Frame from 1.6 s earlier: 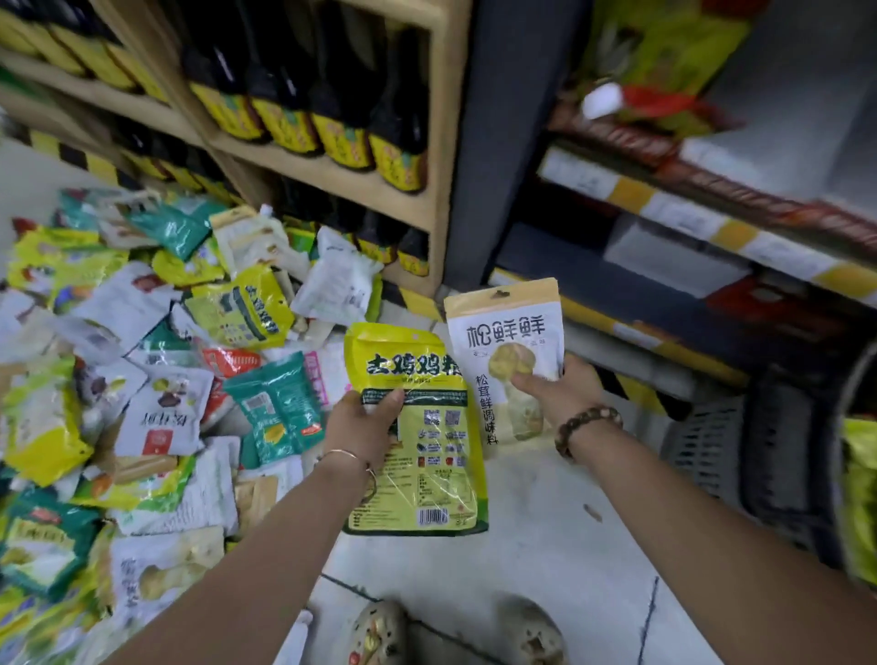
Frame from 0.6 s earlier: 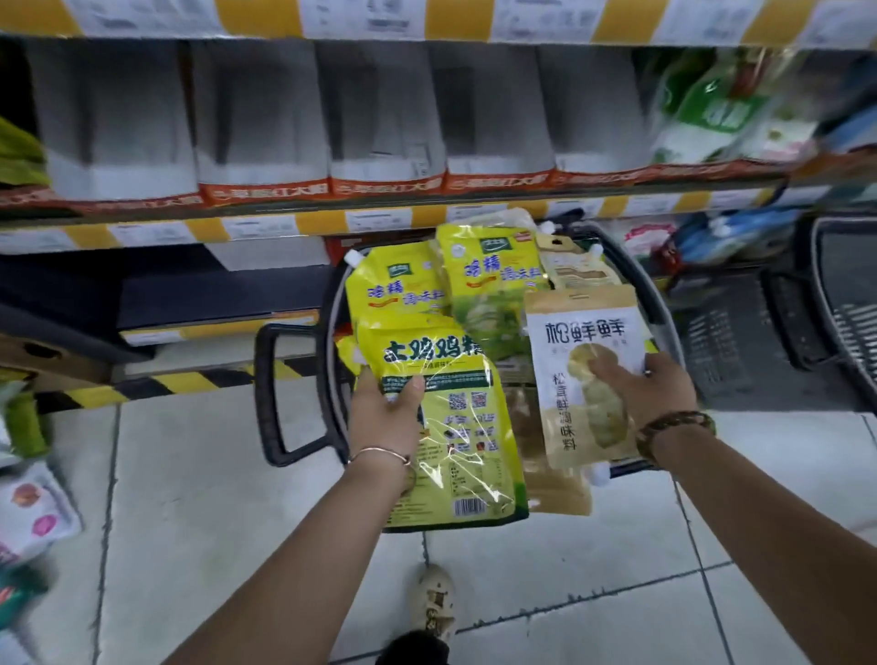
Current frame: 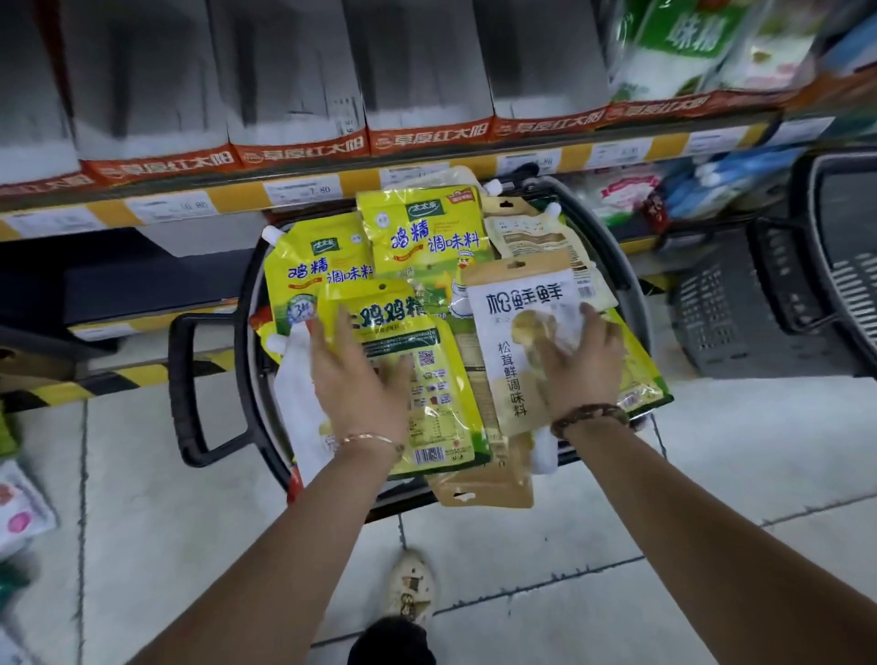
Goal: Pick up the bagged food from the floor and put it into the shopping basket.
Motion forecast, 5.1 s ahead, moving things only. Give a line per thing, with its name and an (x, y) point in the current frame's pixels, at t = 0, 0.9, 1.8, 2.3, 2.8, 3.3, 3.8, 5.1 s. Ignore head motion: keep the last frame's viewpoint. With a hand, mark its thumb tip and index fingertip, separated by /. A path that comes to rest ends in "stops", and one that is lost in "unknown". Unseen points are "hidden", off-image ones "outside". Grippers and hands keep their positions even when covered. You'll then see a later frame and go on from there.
yellow chicken bouillon bag: (408, 377) (387, 367) (407, 432) stops
white and tan mushroom seasoning bag: (532, 343) (518, 325) hidden hidden hidden hidden hidden hidden
teal corn starch bag: outside outside outside outside outside outside (4, 586) outside
left hand: (414, 350)/(366, 304) (449, 376)/(434, 305) outside outside outside outside outside outside
right hand: (535, 340)/(570, 307) (474, 344)/(497, 295) outside outside outside outside outside outside

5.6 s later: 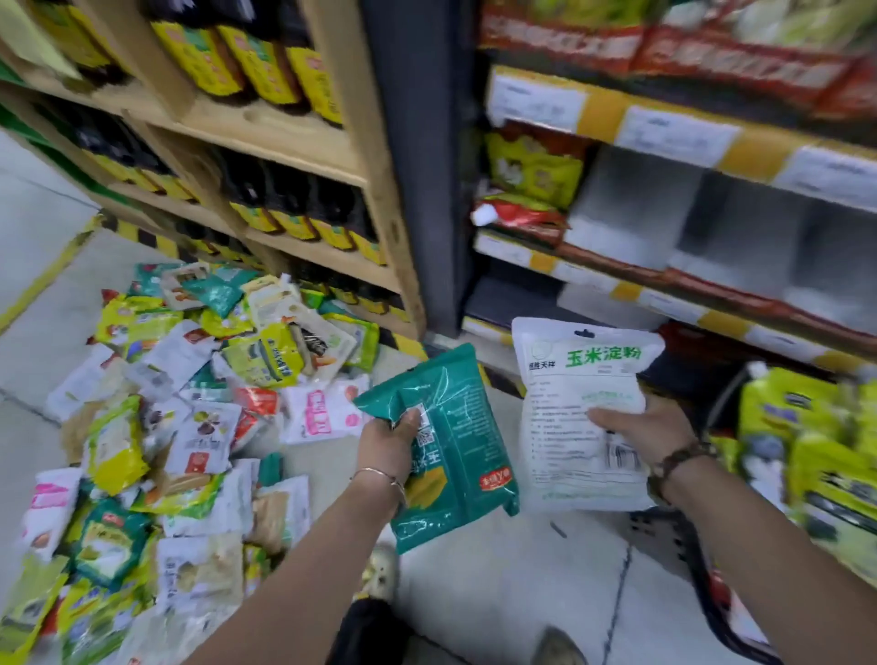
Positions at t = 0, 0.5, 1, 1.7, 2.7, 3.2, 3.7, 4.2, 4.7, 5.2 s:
teal corn starch bag: (441, 446) (816, 516) outside stops
white corn starch bag with small print: (582, 414) outside outside outside stops
left hand: (427, 409)/(430, 422) (743, 445)/(743, 469) outside/(854, 452) outside (787, 489)/(774, 446) (385, 491)/(378, 458) (144, 586)/(138, 555) (154, 566)/(149, 548) (195, 564)/(186, 575) (201, 554)/(200, 608)
right hand: (600, 416)/(603, 396) outside outside outside outside (496, 444)/(491, 406) (256, 492)/(251, 464) (223, 474)/(220, 463) (227, 474)/(225, 465) (212, 521)/(212, 512)

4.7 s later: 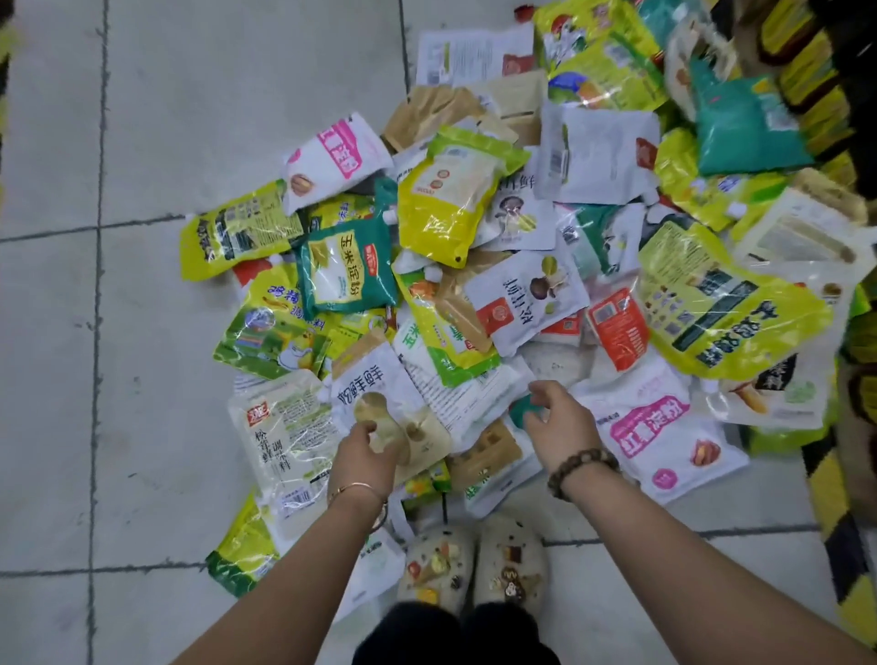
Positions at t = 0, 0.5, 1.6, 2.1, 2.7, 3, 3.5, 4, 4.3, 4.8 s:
cream spout pouch with red logo: (285, 441) (285, 441) (316, 435) (331, 448) (698, 658) outside hidden hidden hidden hidden
white and tan mushroom seasoning spout pouch: (386, 407) (391, 400) (421, 421) (500, 443) outside outside hidden hidden hidden hidden
left hand: (395, 433)/(373, 416) (392, 395)/(340, 427) (308, 431)/(292, 443) (317, 441)/(308, 427) (694, 609)/(701, 630) outside unknown
right hand: (531, 403)/(530, 377) (441, 394)/(445, 377) (410, 425)/(423, 413) (505, 443)/(520, 422) outside outside unknown

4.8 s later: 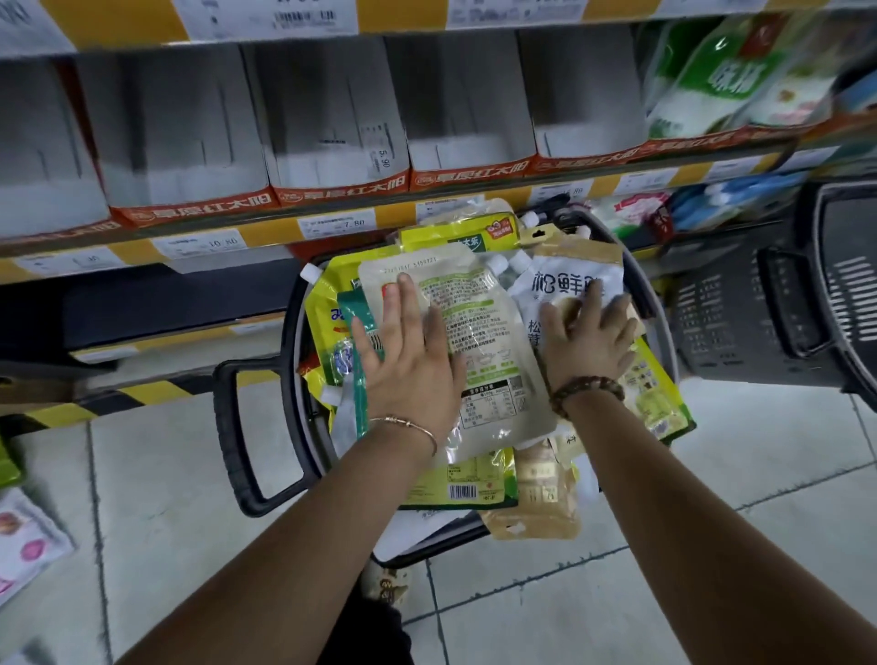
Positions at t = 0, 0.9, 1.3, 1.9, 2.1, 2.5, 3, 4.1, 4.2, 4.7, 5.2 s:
white and tan mushroom seasoning spout pouch: (573, 313) (576, 296) (581, 297) (580, 306) stops
left hand: (466, 342)/(434, 289) (523, 349)/(479, 286) (516, 363)/(471, 307) (339, 468)/(312, 433) (181, 618)/(146, 584) outside outside outside outside outside outside
right hand: (548, 307)/(593, 283) (549, 288)/(579, 250) (530, 324)/(563, 272) (409, 376)/(405, 330) (269, 491)/(252, 445) outside outside outside outside outside outside

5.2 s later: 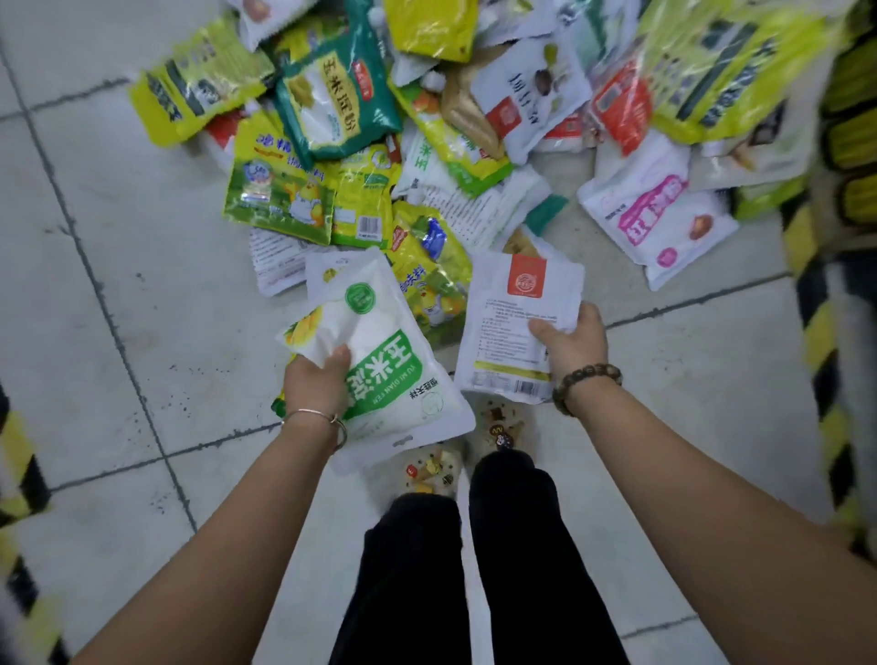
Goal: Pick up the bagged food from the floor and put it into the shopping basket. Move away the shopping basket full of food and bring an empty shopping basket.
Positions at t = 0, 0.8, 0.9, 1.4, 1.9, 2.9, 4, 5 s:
white corn starch bag with green label: (377, 363) (754, 558) (820, 622) outside outside outside outside outside
small white packet with red label: (521, 326) outside outside outside outside outside outside outside
left hand: (340, 345)/(336, 349) (784, 519)/(748, 511) outside/(835, 580) outside outside outside outside unknown
right hand: (532, 323)/(553, 307) outside outside outside outside outside outside unknown

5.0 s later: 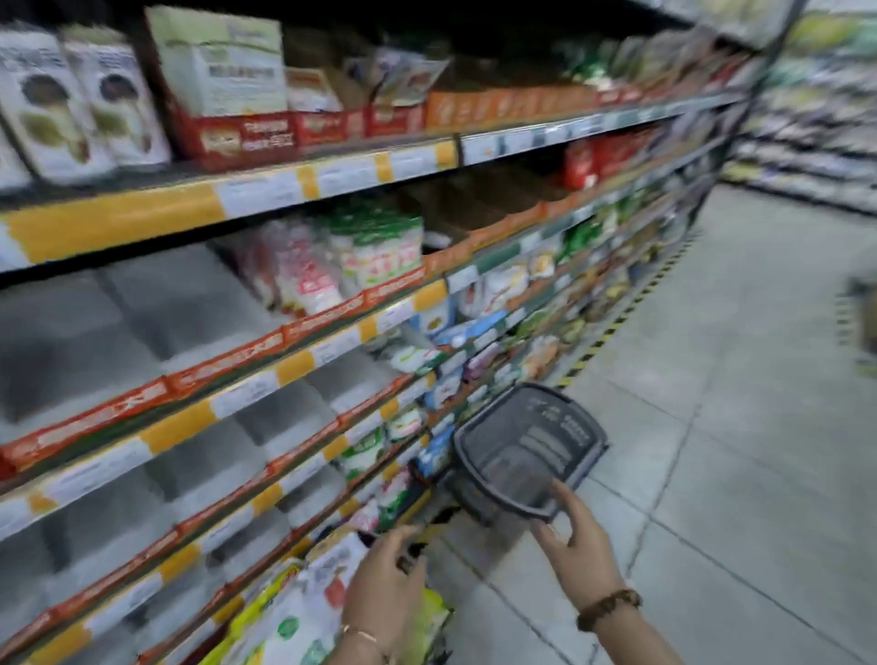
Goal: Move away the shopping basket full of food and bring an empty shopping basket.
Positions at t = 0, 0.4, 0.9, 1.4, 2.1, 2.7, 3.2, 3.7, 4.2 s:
empty gray shopping basket: (528, 450) (528, 450) (528, 450) (528, 450) (528, 450) (514, 463) (506, 484) (519, 476) (552, 471)
left hand: (423, 550)/(424, 521) (557, 558)/(572, 536) (673, 464)/(674, 451) (648, 360)/(642, 356) (578, 344)/(569, 346) (563, 423)/(556, 423) (567, 470)/(578, 484) (577, 472)/(590, 478) (671, 424)/(679, 425)
right hand: (529, 519)/(544, 481) (682, 600)/(701, 565) (783, 494)/(782, 481) (706, 356)/(703, 351) (563, 308)/(551, 309) (509, 376)/(497, 380) (485, 412)/(469, 412) (493, 403)/(481, 398) (532, 352)/(516, 360)

